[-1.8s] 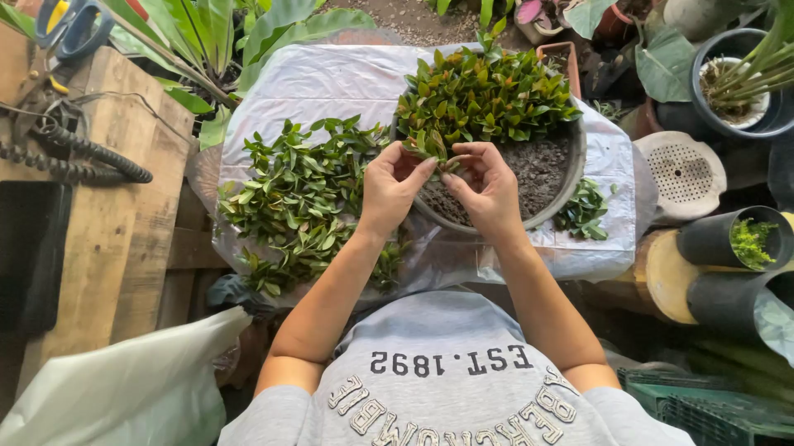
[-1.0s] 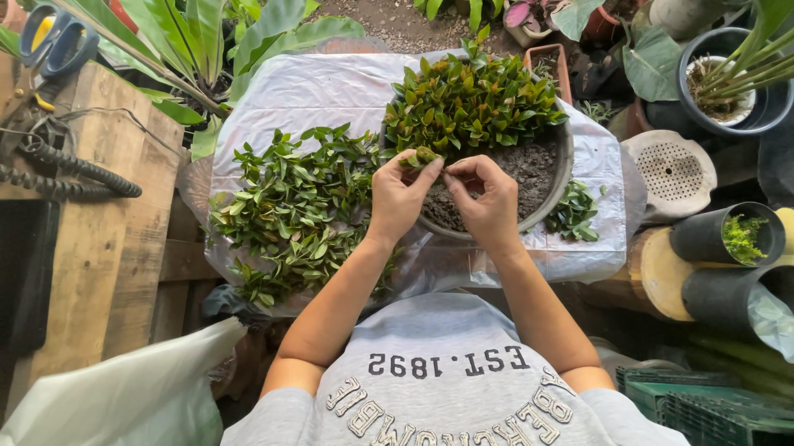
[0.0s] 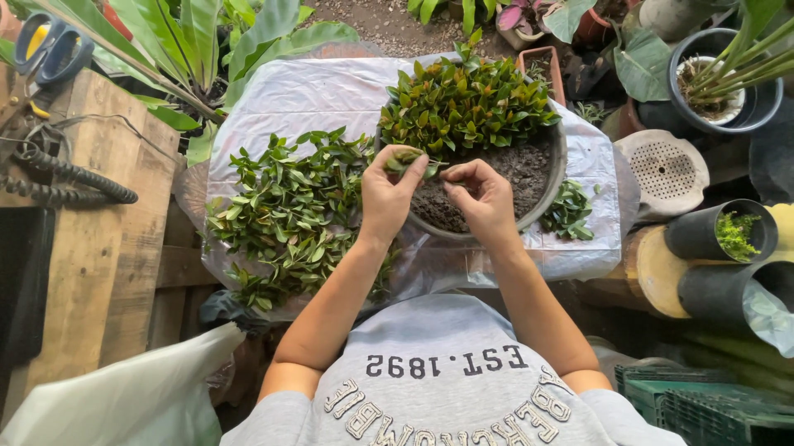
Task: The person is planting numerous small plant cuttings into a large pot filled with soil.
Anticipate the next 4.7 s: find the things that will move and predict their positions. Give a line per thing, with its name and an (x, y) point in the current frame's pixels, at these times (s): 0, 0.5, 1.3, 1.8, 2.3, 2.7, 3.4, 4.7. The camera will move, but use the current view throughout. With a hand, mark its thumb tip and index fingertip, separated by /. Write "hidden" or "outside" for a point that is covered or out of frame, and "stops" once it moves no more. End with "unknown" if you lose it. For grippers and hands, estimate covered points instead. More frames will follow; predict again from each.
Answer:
small leafy plant cutting: (413, 165) (416, 168) (442, 175) (462, 192) (510, 177) (508, 168) (568, 148) (548, 123)
left hand: (424, 158)/(422, 157) (429, 166)/(427, 163) (453, 177)/(450, 171) (474, 195)/(467, 183) (488, 198)/(485, 171) (486, 194)/(490, 181) (496, 181)/(497, 167) (499, 161)/(524, 131)
right hand: (447, 186)/(451, 177) (442, 173)/(456, 168) (576, 192)/(578, 182) (510, 205)/(509, 192) (502, 186)/(507, 173) (500, 187)/(507, 164) (552, 154)/(559, 145) (548, 132)/(549, 119)

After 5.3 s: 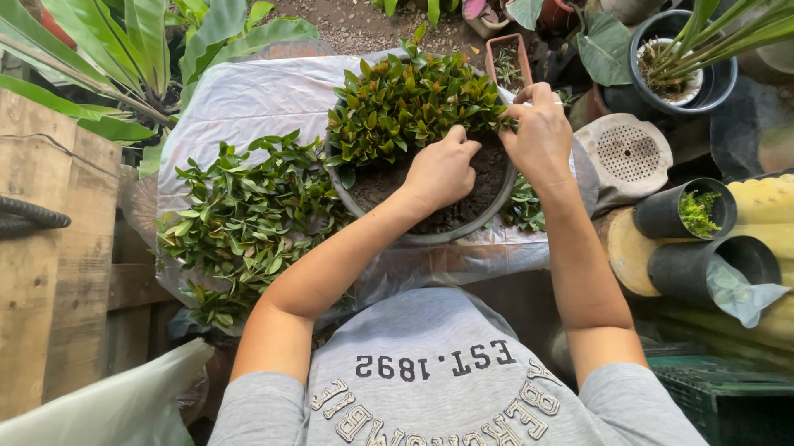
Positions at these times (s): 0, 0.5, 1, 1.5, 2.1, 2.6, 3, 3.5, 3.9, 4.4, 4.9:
left hand: (467, 167)/(477, 151) (471, 175)/(476, 148) (471, 178)/(477, 154) (476, 174)/(480, 153) (478, 163)/(475, 146) (475, 161)/(473, 148) (496, 151)/(504, 128) (488, 159)/(490, 149) (497, 155)/(499, 139) (497, 147)/(496, 140) (494, 161)/(491, 149)
right hand: (503, 131)/(504, 119) (501, 134)/(505, 122) (505, 136)/(507, 121) (504, 136)/(503, 122) (512, 155)/(509, 149) (504, 154)/(498, 145) (501, 158)/(498, 145) (502, 156)/(498, 145) (503, 156)/(496, 145) (502, 157)/(507, 154) (504, 161)/(499, 147)

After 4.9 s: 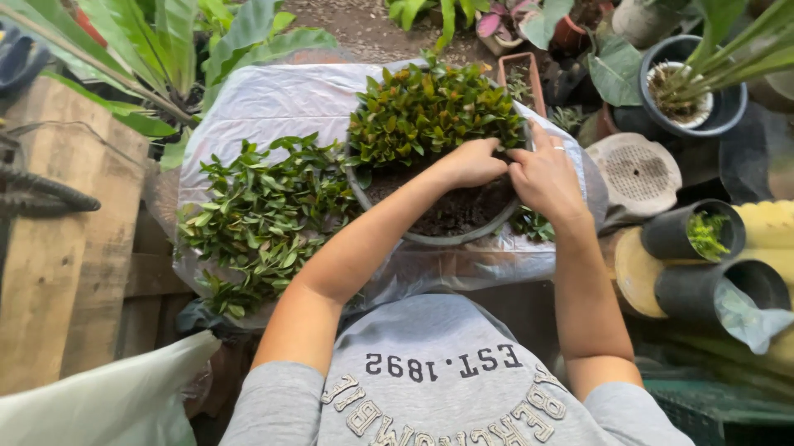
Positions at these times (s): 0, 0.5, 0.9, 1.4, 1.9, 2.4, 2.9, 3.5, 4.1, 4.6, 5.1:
small leafy plant cutting: hidden hidden hidden hidden (418, 164) (436, 135) (439, 145) (424, 144) (415, 155) (413, 151) (408, 106)
left hand: (504, 168)/(502, 156) (481, 203)/(487, 180) (283, 182)/(288, 176) (265, 176)/(269, 177) (408, 172)/(408, 167) (428, 157)/(418, 145) (440, 161)/(440, 155) (435, 155)/(434, 153) (435, 160)/(429, 158) (435, 161)/(431, 159) (421, 133)/(418, 130)
right hand: (515, 168)/(510, 155) (504, 169)/(506, 160) (452, 177)/(458, 168) (443, 185)/(444, 173) (437, 187)/(435, 175) (443, 170)/(449, 160) (452, 161)/(452, 154) (460, 163)/(458, 155) (449, 172)/(451, 159) (448, 172)/(450, 159) (561, 177)/(565, 168)

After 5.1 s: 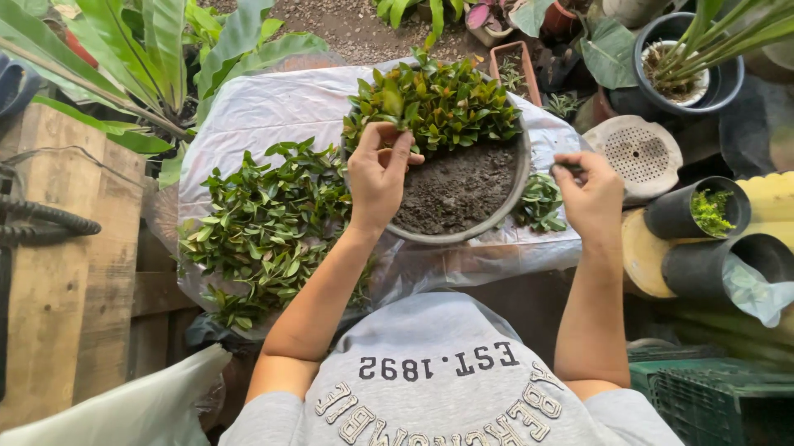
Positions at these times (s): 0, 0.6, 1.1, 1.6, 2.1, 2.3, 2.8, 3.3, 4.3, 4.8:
small leafy plant cutting: (392, 109) (438, 136) (490, 157) (466, 148) (421, 142) (420, 141) (417, 139) (413, 143) hidden hidden
left hand: (407, 135)/(404, 133) (437, 165)/(434, 160) (460, 192)/(460, 183) (403, 191)/(411, 180) (382, 179)/(394, 154) (383, 180)/(395, 154) (383, 182)/(395, 154) (384, 183)/(394, 154) (399, 168)/(400, 146) (384, 185)/(391, 171)
right hand: (554, 169)/(557, 159) (541, 179)/(535, 168) (494, 186)/(491, 174) (454, 163)/(455, 154) (418, 157)/(422, 143) (418, 157)/(423, 143) (417, 153)/(421, 139) (417, 160)/(422, 147) (436, 184)/(429, 176) (424, 178)/(420, 170)

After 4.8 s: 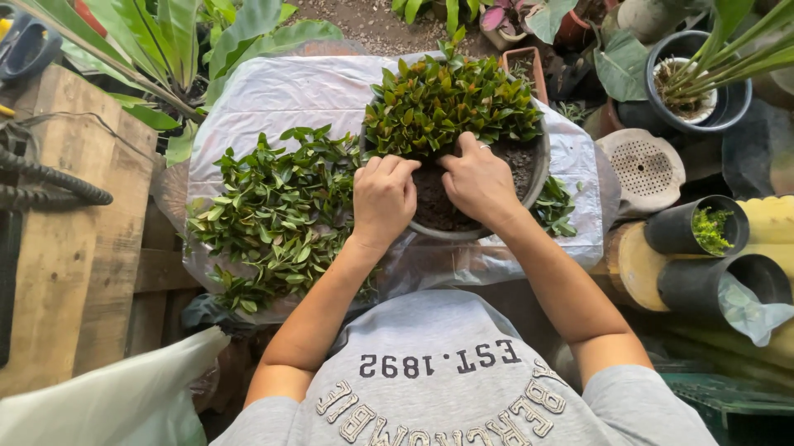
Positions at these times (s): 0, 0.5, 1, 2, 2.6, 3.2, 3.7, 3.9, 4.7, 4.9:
small leafy plant cutting: hidden hidden hidden hidden hidden (399, 166) (423, 154) stops
left hand: (409, 177)/(417, 163) (428, 185)/(422, 178) (431, 183)/(424, 179) (402, 186)/(399, 175) (334, 192)/(329, 182) (379, 155)/(379, 153) (442, 163)/(439, 151) (440, 161)/(440, 154) (440, 152)/(436, 146) (443, 153)/(439, 147)
right hand: (447, 174)/(444, 166) (447, 175)/(441, 165) (446, 174)/(446, 167) (450, 185)/(445, 171) (451, 191)/(448, 172) (410, 193)/(419, 170) (445, 172)/(447, 168) (457, 162)/(458, 163) (457, 166)/(461, 166) (456, 170)/(465, 170)

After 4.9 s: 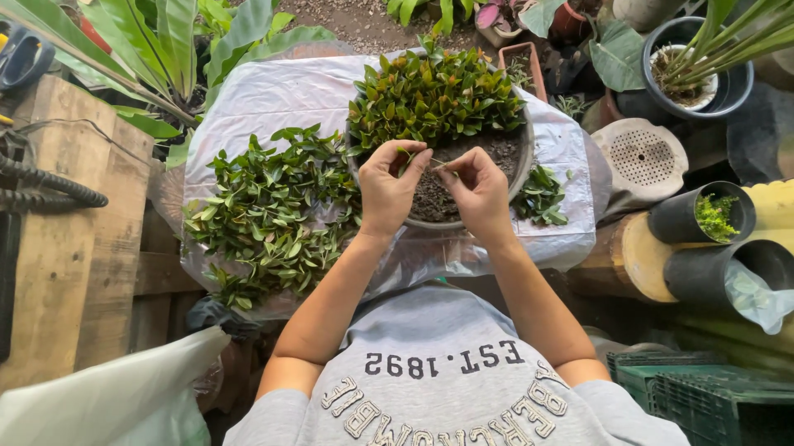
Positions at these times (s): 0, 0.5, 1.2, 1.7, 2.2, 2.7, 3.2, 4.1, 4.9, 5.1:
small leafy plant cutting: (413, 156) (418, 152) (428, 158) (458, 163) (483, 143) (455, 136) (441, 130) (437, 133) stops
left hand: (428, 154)/(424, 148) (428, 151)/(424, 146) (438, 168)/(434, 144) (437, 179)/(431, 148) (400, 178)/(406, 167) (412, 164)/(427, 121) (409, 164)/(420, 113) (408, 164)/(422, 117) (414, 165)/(423, 116) (416, 166)/(424, 120)
right hand: (443, 170)/(451, 169) (513, 171)/(516, 168) (535, 162)/(533, 154) (449, 175)/(453, 160) (476, 145)/(478, 140) (458, 135)/(455, 127) (445, 134)/(444, 125) (447, 136)/(447, 128) (446, 144)/(451, 137) (447, 147)/(450, 135)

